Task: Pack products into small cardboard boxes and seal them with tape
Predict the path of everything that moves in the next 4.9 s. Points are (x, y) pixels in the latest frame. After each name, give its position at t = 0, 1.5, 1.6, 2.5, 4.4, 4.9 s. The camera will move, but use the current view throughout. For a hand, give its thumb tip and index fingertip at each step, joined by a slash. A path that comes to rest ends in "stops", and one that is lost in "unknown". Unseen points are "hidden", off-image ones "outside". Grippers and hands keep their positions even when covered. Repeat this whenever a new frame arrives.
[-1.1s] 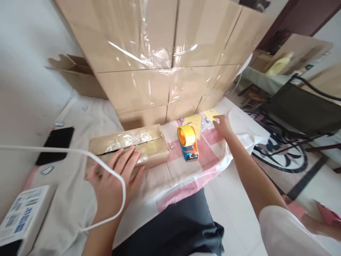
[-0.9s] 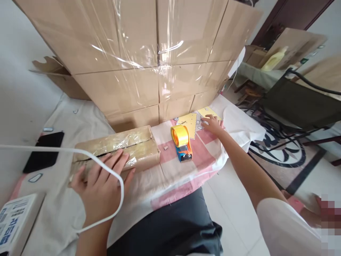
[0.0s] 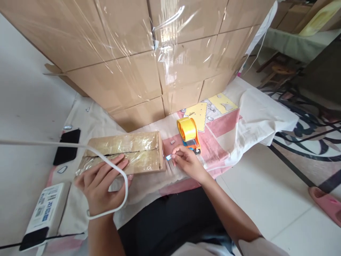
small cardboard box: (124, 154) (285, 131) (277, 107) (265, 79) outside outside
small cardboard box: (72, 82) (72, 82) (72, 82) (72, 82) hidden (56, 225)
pink and white wet wipes pack: hidden hidden hidden hidden (143, 194) (259, 154)
small white label sticker: (169, 157) hidden (286, 129) hidden hidden hidden
right hand: (171, 156)/(174, 158) (302, 156)/(299, 134) (284, 130)/(294, 124) (250, 82)/(288, 63) (148, 183)/(138, 177) (284, 175)/(237, 144)

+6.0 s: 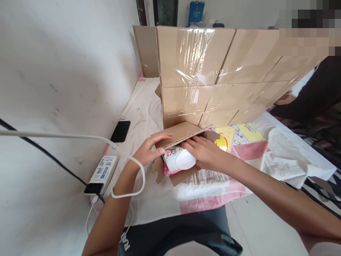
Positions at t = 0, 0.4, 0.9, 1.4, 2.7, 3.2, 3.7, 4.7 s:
small cardboard box: (181, 151) (188, 164) (187, 160) (198, 165) (182, 170) (181, 166) (177, 166) (185, 151)
tape dispenser with yellow tape roll: (221, 144) (221, 144) (221, 144) (221, 144) (221, 144) (221, 144) (221, 144) (218, 157)
pink and white wet wipes pack: (179, 159) (182, 163) (179, 161) (188, 166) (175, 170) (177, 167) hidden hidden
left hand: (166, 150)/(172, 139) (158, 138)/(157, 150) (161, 134)/(164, 140) (172, 140)/(174, 144) (152, 142)/(153, 142) (157, 155)/(150, 147) unknown
right hand: (193, 153)/(184, 148) (199, 151)/(186, 149) (192, 162)/(184, 154) (203, 168)/(198, 160) (184, 179)/(168, 163) (242, 165)/(214, 153) (205, 158)/(213, 140) (222, 151)/(217, 148)

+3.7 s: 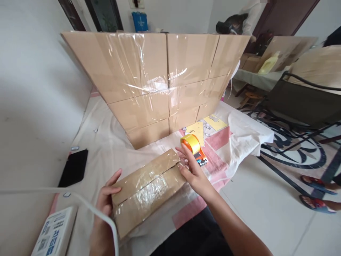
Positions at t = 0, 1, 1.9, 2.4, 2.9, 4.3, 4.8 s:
small cardboard box: (148, 192) (150, 172) (150, 172) (150, 172) (150, 172) (143, 171) (139, 171)
tape dispenser with yellow tape roll: (194, 149) (194, 156) (215, 174) (215, 165) hidden (201, 147) (201, 147)
strip of clear tape: hidden hidden hidden hidden hidden (173, 171) (154, 151)
right hand: (179, 165)/(183, 143) (194, 151)/(191, 148) (235, 183)/(206, 174) (232, 152)/(222, 162) unknown

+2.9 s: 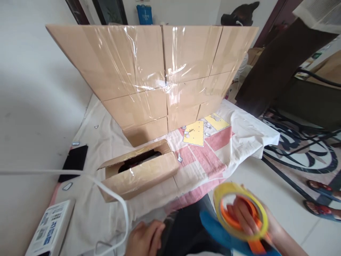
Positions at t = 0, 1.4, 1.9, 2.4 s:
small cardboard box: (140, 171) (134, 169) (133, 168) (135, 173)
strip of clear tape: hidden (163, 172) (149, 149) (152, 149)
left hand: (163, 223)/(167, 229) (141, 166)/(132, 144) unknown

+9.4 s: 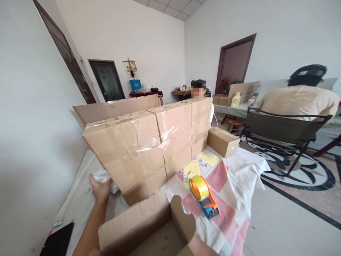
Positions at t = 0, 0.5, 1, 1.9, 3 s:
small cardboard box: hidden (145, 254) (151, 254) (165, 255) (172, 252)

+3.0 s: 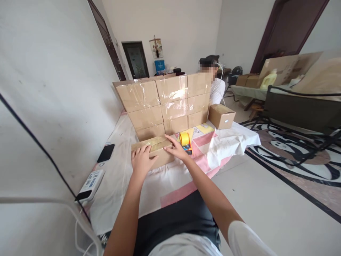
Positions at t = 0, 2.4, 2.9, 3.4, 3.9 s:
strip of clear tape: hidden (172, 163) (170, 158) (149, 143) (150, 139)
left hand: (155, 155)/(151, 146) (154, 170)/(152, 169) (161, 165)/(161, 163) (145, 152)/(140, 146) (152, 150)/(147, 138)

